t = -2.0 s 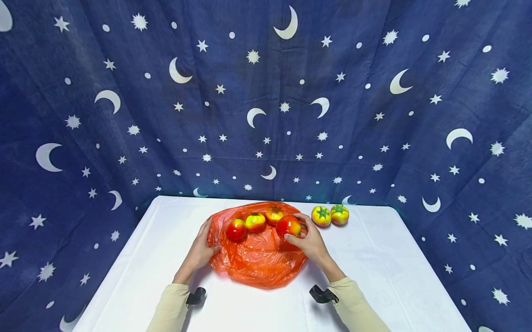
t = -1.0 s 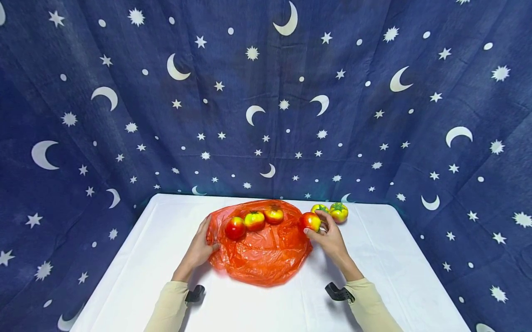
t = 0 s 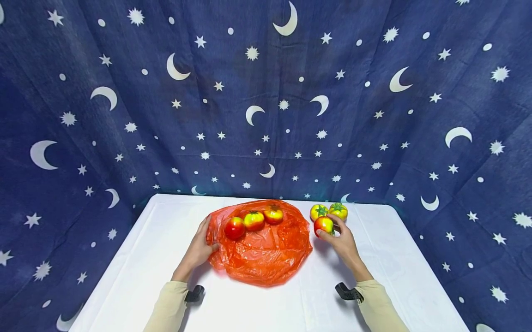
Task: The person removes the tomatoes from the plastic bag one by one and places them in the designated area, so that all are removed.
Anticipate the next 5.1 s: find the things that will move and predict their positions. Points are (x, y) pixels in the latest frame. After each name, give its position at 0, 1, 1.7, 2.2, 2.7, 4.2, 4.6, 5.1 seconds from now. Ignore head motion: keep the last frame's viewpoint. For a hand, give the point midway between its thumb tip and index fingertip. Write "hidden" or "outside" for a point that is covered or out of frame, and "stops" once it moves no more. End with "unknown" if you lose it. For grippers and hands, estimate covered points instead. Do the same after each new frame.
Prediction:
right hand: (325, 224) (324, 228) (326, 230) (324, 231) (324, 232) (322, 220) (314, 219) (301, 219)

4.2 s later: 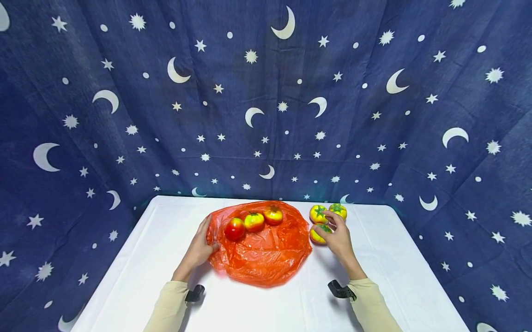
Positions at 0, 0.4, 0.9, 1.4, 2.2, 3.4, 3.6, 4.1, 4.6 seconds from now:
right hand: (321, 221) (313, 219) (300, 219) (287, 223) (267, 228) (239, 226) (237, 226) (235, 228) (234, 231)

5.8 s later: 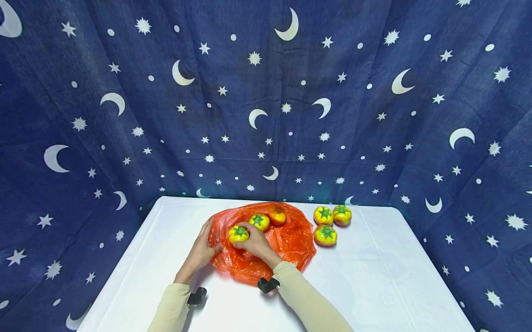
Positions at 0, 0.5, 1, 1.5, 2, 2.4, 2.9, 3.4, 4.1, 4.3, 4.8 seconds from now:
red and yellow tomato: (239, 235) (239, 236) (240, 235) (243, 234) (249, 231) (257, 228) (269, 228) (281, 228) (300, 228) (305, 228) (318, 227)
right hand: (236, 236) (237, 237) (238, 234) (240, 232) (247, 230) (255, 228) (268, 227) (279, 228) (299, 227) (305, 228) (318, 227)

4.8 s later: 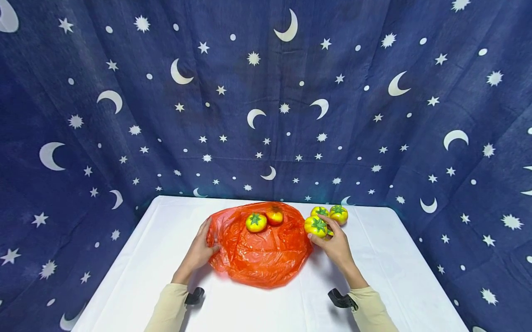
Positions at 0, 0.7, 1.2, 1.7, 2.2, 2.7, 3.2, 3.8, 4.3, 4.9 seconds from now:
red and yellow tomato: (316, 227) (333, 225) (340, 225) (345, 228) (345, 230) stops
right hand: (316, 226) (334, 222) (343, 223) (348, 226) (347, 229) (344, 230) (345, 230) (348, 226) (345, 217) (328, 211)

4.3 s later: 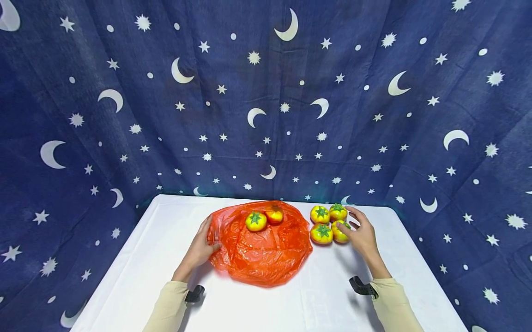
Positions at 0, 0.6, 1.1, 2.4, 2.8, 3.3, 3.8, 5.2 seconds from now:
right hand: (345, 216) (328, 210) (309, 211) (274, 219) (266, 219) (259, 219) (256, 220) (254, 225)

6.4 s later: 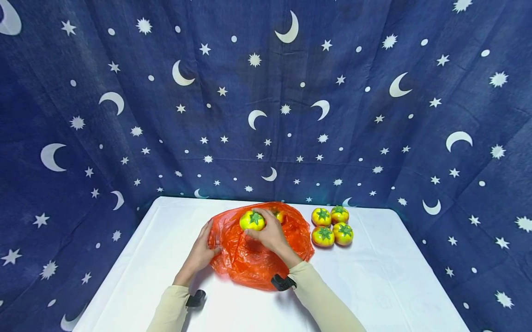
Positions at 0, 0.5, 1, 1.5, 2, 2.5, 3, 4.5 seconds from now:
red and yellow tomato: (252, 222) (255, 222) (260, 223) (271, 227) (283, 231) (295, 235) (303, 240) (323, 250)
right hand: (250, 221) (253, 221) (258, 223) (269, 226) (280, 231) (294, 234) (303, 239) (324, 248)

